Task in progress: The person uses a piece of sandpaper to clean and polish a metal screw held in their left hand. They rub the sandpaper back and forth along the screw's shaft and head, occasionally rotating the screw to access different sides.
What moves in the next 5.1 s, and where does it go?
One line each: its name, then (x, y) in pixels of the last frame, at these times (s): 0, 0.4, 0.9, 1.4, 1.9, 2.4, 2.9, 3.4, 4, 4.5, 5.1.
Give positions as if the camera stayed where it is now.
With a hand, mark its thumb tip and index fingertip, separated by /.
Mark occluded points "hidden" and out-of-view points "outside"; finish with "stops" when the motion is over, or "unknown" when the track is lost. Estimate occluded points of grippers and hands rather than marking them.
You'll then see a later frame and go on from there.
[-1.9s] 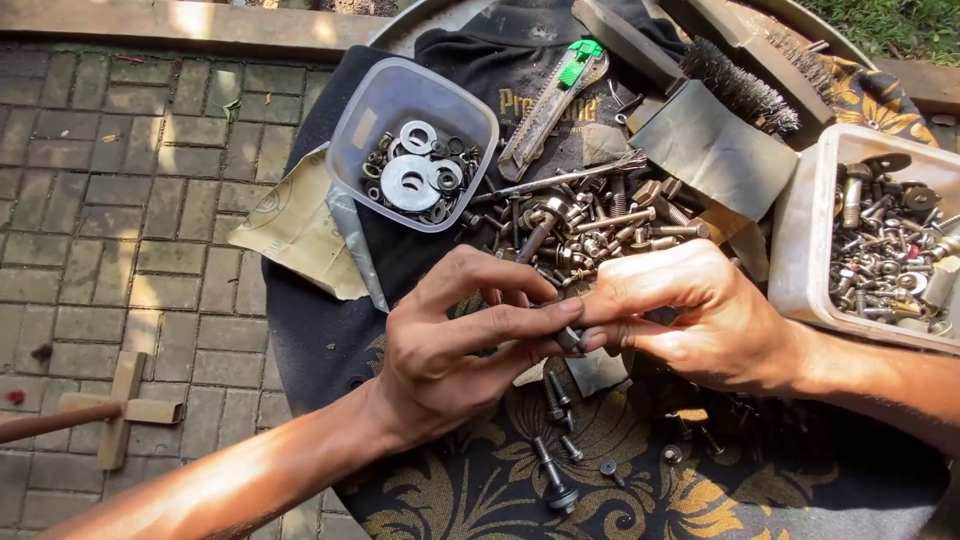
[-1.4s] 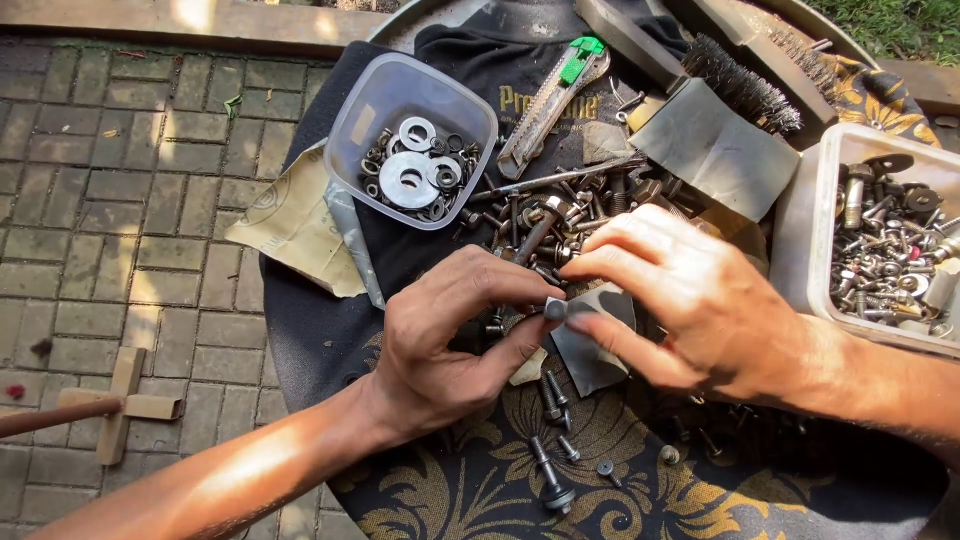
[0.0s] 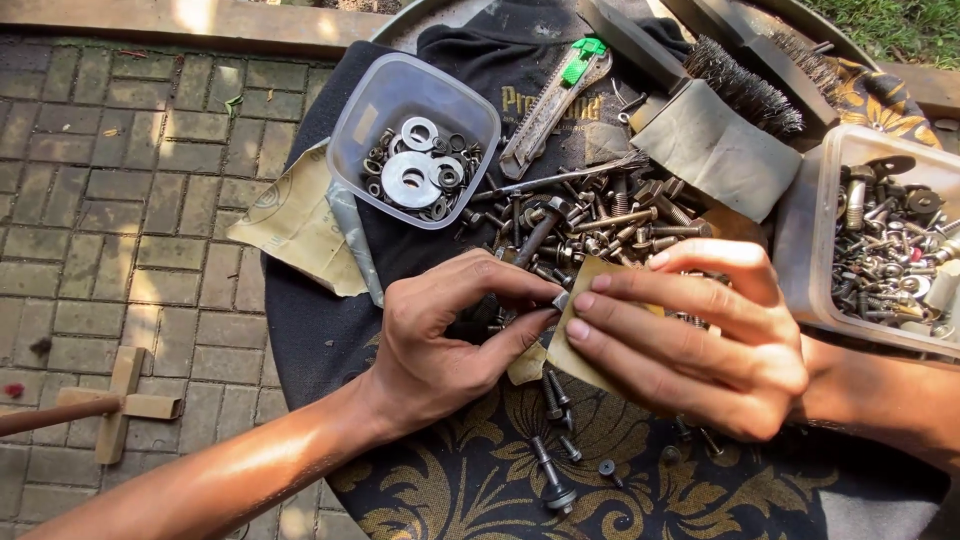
small hex-head metal screw: (559, 301) (557, 304) (558, 305) (558, 306) (556, 316) (556, 321) hidden hidden hidden hidden (554, 318)
small tan and gray sandpaper piece: (594, 321) (592, 317) (592, 311) (592, 303) (592, 309) (589, 317) (585, 315) (582, 327) (571, 346) (574, 336) (578, 323)
left hand: (554, 305)/(552, 294) (554, 311)/(554, 300) (552, 307)/(552, 300) (554, 309)/(555, 302) (555, 315)/(561, 311) (513, 314)/(559, 309) (530, 314)/(554, 313) (530, 314)/(554, 313) (523, 316)/(554, 315) (529, 317)/(554, 313) (530, 316)/(552, 315)
right hand: (601, 364)/(571, 331) (616, 352)/(566, 315) (604, 346)/(570, 305) (619, 342)/(573, 301) (622, 347)/(572, 305) (610, 357)/(570, 315) (582, 353)/(566, 313) (588, 370)/(567, 325) (600, 404)/(561, 359) (579, 384)/(567, 341) (596, 363)/(572, 323)

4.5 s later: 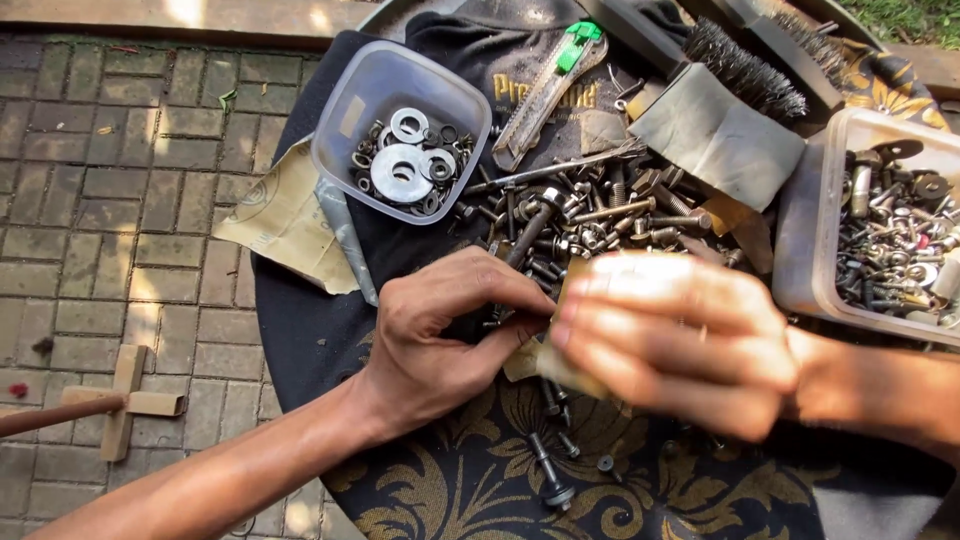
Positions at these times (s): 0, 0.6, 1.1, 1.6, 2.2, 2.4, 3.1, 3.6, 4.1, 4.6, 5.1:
small tan and gray sandpaper piece: (571, 333) (575, 320) (580, 315) (572, 325) (563, 342) (563, 348) (600, 282) (582, 270) (568, 292) (566, 294) (572, 286)
left hand: (525, 314)/(551, 309) (527, 312)/(548, 311) (537, 308)/(547, 304) (535, 312)/(547, 308) (533, 307)/(546, 306) (531, 309)/(544, 308) (532, 295)/(548, 290) (528, 292)/(544, 287) (521, 296)/(540, 294) stops
right hand: (577, 383)/(564, 339) (594, 361)/(569, 320) (593, 364)/(564, 316) (585, 373)/(553, 327) (555, 385)/(535, 353) (602, 395)/(543, 364) (625, 315)/(590, 263) (610, 316)/(576, 272) (586, 352)/(553, 319) (580, 348)/(547, 310) (599, 344)/(555, 303)

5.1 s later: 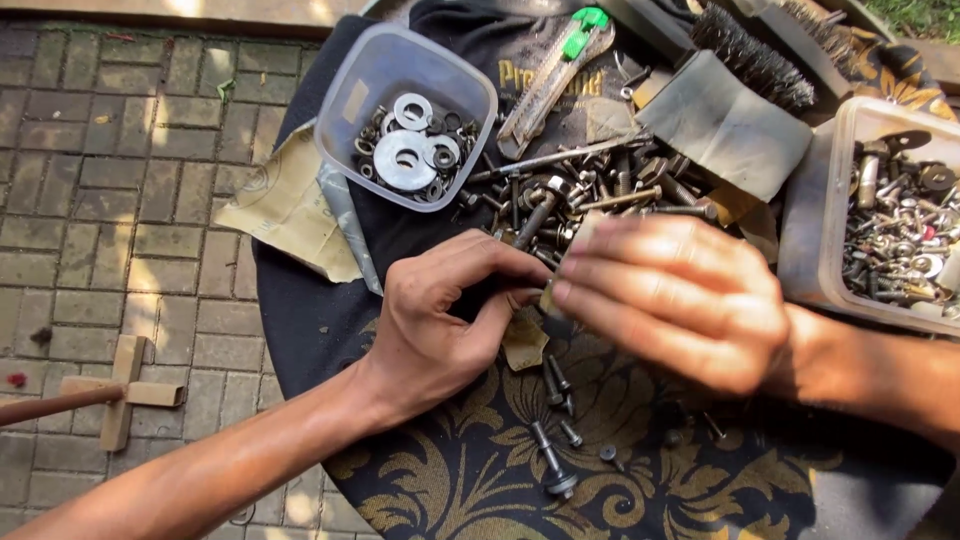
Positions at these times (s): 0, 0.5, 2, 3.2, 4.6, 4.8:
small tan and gray sandpaper piece: (578, 270) (579, 264) (593, 229) (574, 277) (569, 304) (570, 294)
right hand: (605, 328)/(560, 287) (615, 320)/(560, 279) (617, 279)/(576, 241) (575, 332)/(550, 299) (591, 371)/(545, 338) (578, 357)/(549, 322)

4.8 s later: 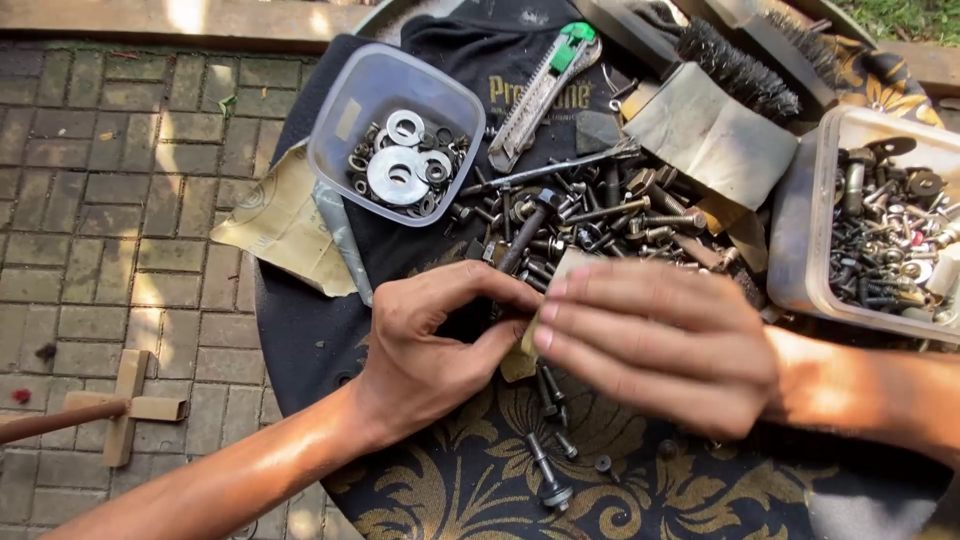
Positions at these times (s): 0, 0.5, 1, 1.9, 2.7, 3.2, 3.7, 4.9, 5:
left hand: (522, 314)/(533, 307) (523, 311)/(539, 306) (515, 316)/(537, 308) (523, 313)/(538, 305) (535, 314)/(539, 303) stops
right hand: (568, 371)/(539, 337) (581, 386)/(537, 357) (584, 377)/(539, 343) (589, 385)/(537, 349) (587, 395)/(535, 355) (571, 378)/(537, 342) (576, 374)/(541, 338) (590, 388)/(541, 347) (585, 379)/(537, 343)

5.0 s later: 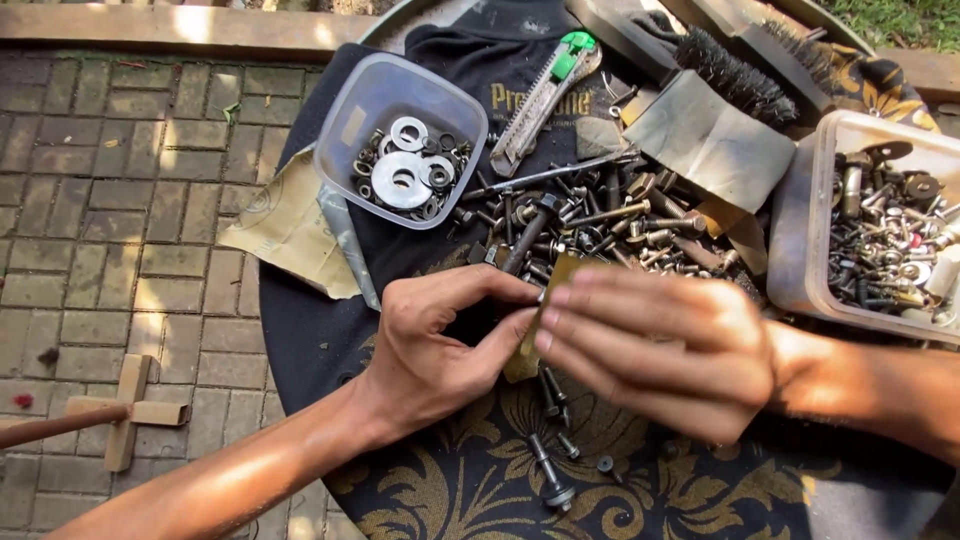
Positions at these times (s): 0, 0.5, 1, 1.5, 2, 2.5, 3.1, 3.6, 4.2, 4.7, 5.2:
small tan and gray sandpaper piece: (559, 310) (568, 289) (568, 285) (580, 250) (567, 288) (571, 275) (574, 299) (563, 321) (567, 285) stops
left hand: (536, 312)/(536, 302) (536, 307)/(535, 301) (535, 308)/(534, 302) (539, 303)/(531, 297) (531, 307)/(533, 301) (531, 307)/(530, 297) (530, 311)/(532, 303) (528, 305)/(531, 302) (504, 320)/(534, 316) (505, 325)/(536, 317) (520, 314)/(534, 311)
right hand: (582, 376)/(534, 340) (592, 360)/(544, 322) (595, 354)/(546, 315) (606, 325)/(562, 273) (581, 358)/(541, 320) (581, 342)/(552, 301) (577, 365)/(545, 331) (607, 404)/(539, 367) (587, 345)/(549, 305) (572, 342)/(548, 313) (581, 355)/(549, 322)

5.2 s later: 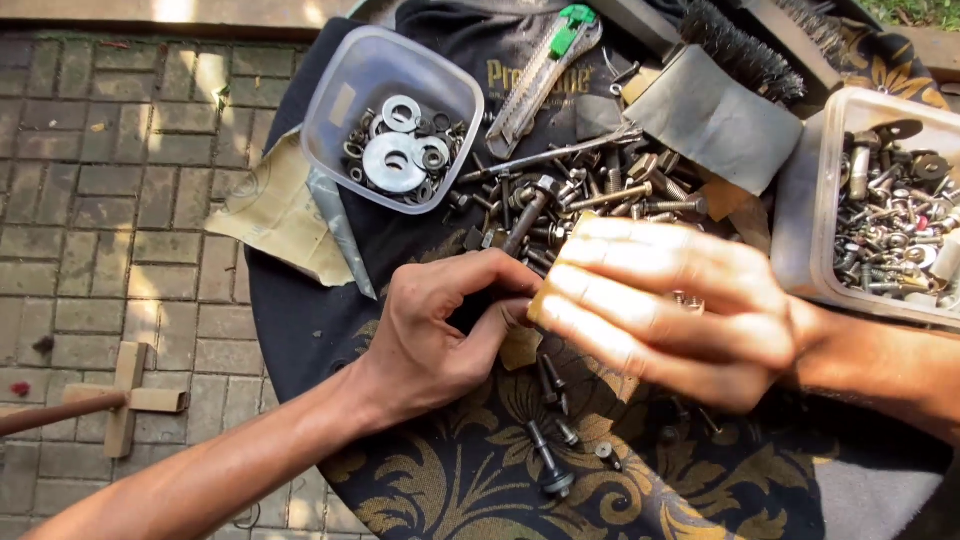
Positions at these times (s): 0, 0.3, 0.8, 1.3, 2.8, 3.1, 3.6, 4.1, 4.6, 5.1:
small tan and gray sandpaper piece: (567, 276) (567, 289) (565, 300) (564, 314) (555, 305) (559, 287) (566, 282) (588, 245) (565, 285) (565, 296)
right hand: (582, 342)/(549, 308) (575, 350)/(555, 326) (562, 358)/(550, 339) (585, 379)/(544, 353) (597, 390)/(537, 344) (592, 359)/(547, 325) (582, 345)/(551, 312) (564, 286)/(576, 268) (615, 380)/(549, 323) (602, 369)/(546, 332)

